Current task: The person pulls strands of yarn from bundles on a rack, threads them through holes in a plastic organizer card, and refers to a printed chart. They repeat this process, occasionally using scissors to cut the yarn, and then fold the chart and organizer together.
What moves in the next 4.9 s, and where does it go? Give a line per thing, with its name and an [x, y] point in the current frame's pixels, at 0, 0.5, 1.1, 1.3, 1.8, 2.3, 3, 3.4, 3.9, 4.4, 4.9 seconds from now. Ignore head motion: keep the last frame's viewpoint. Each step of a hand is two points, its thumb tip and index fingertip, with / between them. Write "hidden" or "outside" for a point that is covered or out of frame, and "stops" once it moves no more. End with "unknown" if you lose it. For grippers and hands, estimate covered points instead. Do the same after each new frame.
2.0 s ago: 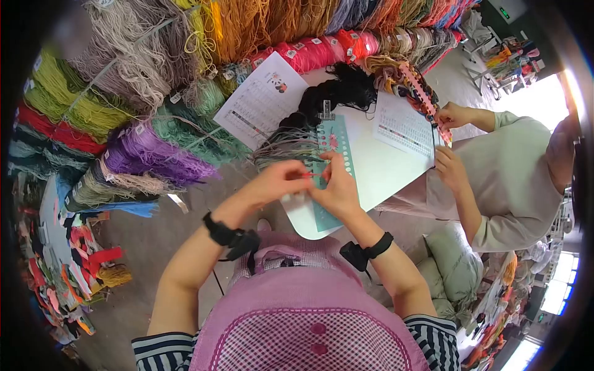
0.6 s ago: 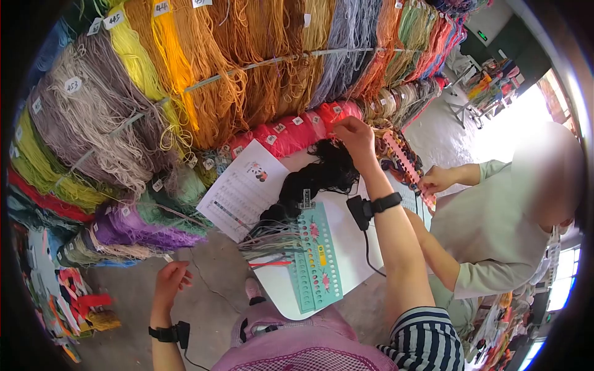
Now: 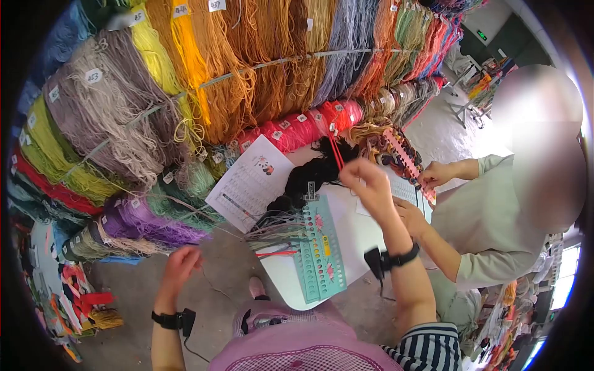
red yarn strand: [337, 153] [328, 187] [351, 202] [367, 224] [378, 282] [303, 237] [316, 243] [313, 251] [232, 254] [283, 252] [283, 252]
left hand: [195, 254]/[200, 252] [326, 245]/[334, 243] [255, 231]/[263, 238] [185, 244]/[187, 248] [196, 258]/[201, 260] [295, 257]/[298, 248] [300, 253]/[302, 254] [319, 267]/[324, 259] [137, 262]/[144, 261] [173, 279]/[182, 283] [173, 275]/[183, 279]
right hand: [343, 178]/[344, 176] [334, 256]/[327, 252] [369, 268]/[366, 271] [393, 304]/[394, 305] [371, 266]/[372, 267] [311, 246]/[311, 244] [310, 261]/[316, 246] [312, 264]/[320, 239] [317, 249]/[319, 229] [331, 110]/[332, 109] [340, 112]/[341, 113]

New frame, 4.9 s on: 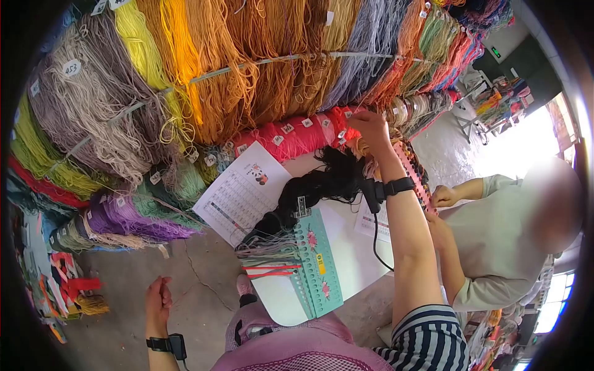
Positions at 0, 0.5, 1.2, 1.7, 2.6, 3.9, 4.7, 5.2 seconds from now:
red yarn strand: hidden hidden [340, 121] [346, 130] [270, 240] [347, 309] [313, 263] [319, 273]
right hand: [350, 120]/[351, 122] [359, 113]/[357, 115] [342, 128]/[343, 126] [349, 127]/[346, 129] [254, 272]/[259, 256] [437, 330]/[434, 333] [318, 269]/[317, 263] [310, 283]/[315, 274]

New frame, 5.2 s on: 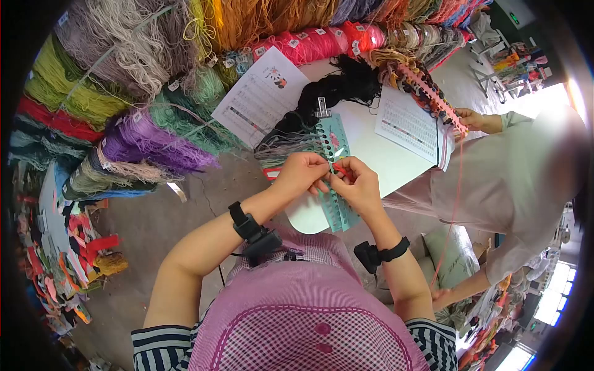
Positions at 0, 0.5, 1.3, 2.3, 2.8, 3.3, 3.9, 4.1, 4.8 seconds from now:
teal plastic yarn organizer card: [337, 171] [339, 169] [344, 173] [413, 281] [457, 329] [464, 317] [482, 292] [484, 277] [517, 228]
printed color chart with panda picture: [260, 97] [260, 97] [260, 97] [281, 169] [408, 281] [446, 273] [491, 278] [497, 271] [520, 213]
red yarn strand: [340, 170] [340, 175] [293, 181] hidden hidden hidden hidden hidden hidden
left hand: [328, 166]/[331, 168] [339, 184]/[337, 189] [227, 158]/[226, 158] [259, 239]/[252, 232] [420, 281]/[425, 279] [451, 276]/[453, 271] [500, 279]/[503, 275] [507, 267]/[510, 262] [524, 207]/[524, 203]
right hand: [332, 177]/[336, 169] [335, 183]/[352, 156] [337, 182]/[364, 163] [422, 317]/[427, 299] [455, 346]/[464, 335] [467, 328]/[473, 323] [490, 300]/[492, 297] [493, 282]/[495, 278] [524, 227]/[524, 223]

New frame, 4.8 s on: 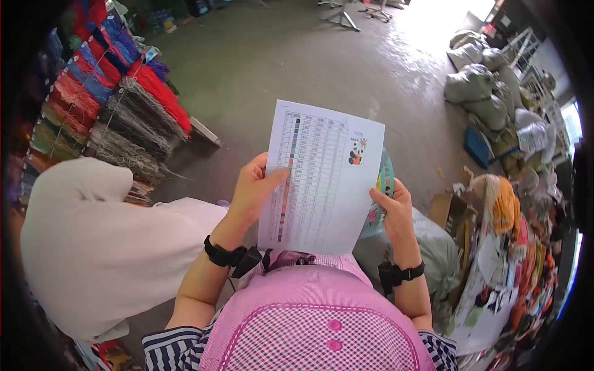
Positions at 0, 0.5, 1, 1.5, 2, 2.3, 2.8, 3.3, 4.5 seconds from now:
teal plastic yarn organizer card: [382, 190] [326, 87] [219, 34] [133, 26] [142, 49] [145, 51] [136, 51] [141, 54] [142, 56]
printed color chart with panda picture: [320, 178] [273, 103] [168, 87] [126, 72] [131, 85] [129, 81] [128, 84] [120, 79] [130, 91]
left hand: [286, 172]/[289, 159] [243, 108]/[241, 100] [148, 100]/[146, 98] [120, 76]/[117, 78] [122, 90]/[118, 98] [126, 85]/[126, 88] [125, 87]/[126, 91] [122, 72]/[116, 68] [127, 94]/[129, 98]
right hand: [372, 190]/[373, 177] [317, 89]/[314, 83] [221, 27]/[220, 24] [147, 18]/[140, 22] [143, 44]/[138, 50] [146, 45]/[141, 51] [138, 43]/[135, 49] [139, 50]/[138, 53] [142, 51]/[140, 53]

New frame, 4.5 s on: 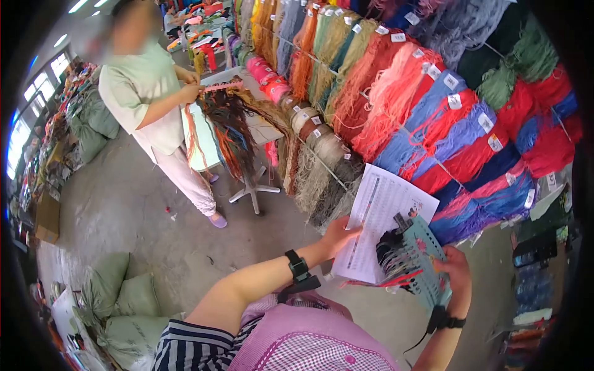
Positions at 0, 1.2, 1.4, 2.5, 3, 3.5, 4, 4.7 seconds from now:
teal plastic yarn organizer card: [425, 262] [315, 182] [299, 147] [249, 140] stops
printed color chart with panda picture: [381, 224] [256, 165] [239, 162] [211, 145] stops
left hand: [363, 228]/[360, 226] [248, 157]/[246, 155] [225, 151]/[225, 152] [222, 133]/[225, 129] [277, 102]/[278, 102] [284, 101]/[284, 100] [274, 105]/[272, 106] [282, 106]/[285, 111]
right hand: [435, 263]/[437, 255] [329, 186]/[342, 173] [310, 146]/[319, 135] [263, 120]/[269, 113] [293, 108]/[294, 99] [293, 112]/[293, 97] [293, 109]/[294, 97] [287, 113]/[284, 115]

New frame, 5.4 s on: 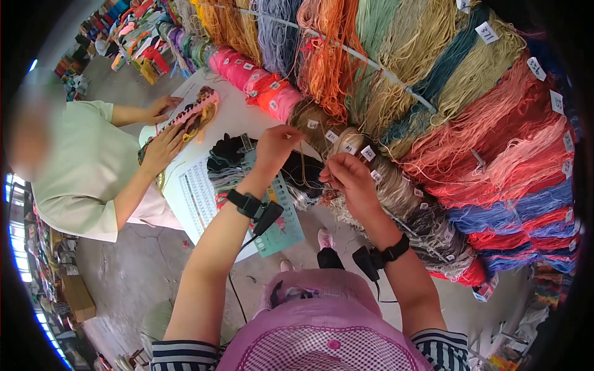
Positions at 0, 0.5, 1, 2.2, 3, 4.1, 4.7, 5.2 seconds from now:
teal plastic yarn organizer card: [277, 209] [277, 209] [277, 209] [266, 215] [265, 220] [269, 214] stops
tan yarn strand: [312, 153] [194, 173] [188, 230] [236, 219] [244, 224] [211, 250] stops
tan yarn strand: hidden hidden hidden hidden hidden [304, 289] [322, 298] [340, 306]
left hand: [300, 136]/[297, 137] [125, 222]/[128, 229] [170, 256]/[178, 252] [219, 226]/[224, 225] [237, 230]/[239, 231] [223, 243]/[220, 256] [258, 271]/[267, 249] [334, 306]/[330, 306]
right hand: [333, 161]/[329, 164] [369, 259]/[370, 263] [346, 254]/[347, 254] [244, 231]/[248, 211] [245, 231]/[244, 201] [398, 288]/[401, 285] [473, 296]/[472, 291] [344, 321]/[348, 309]

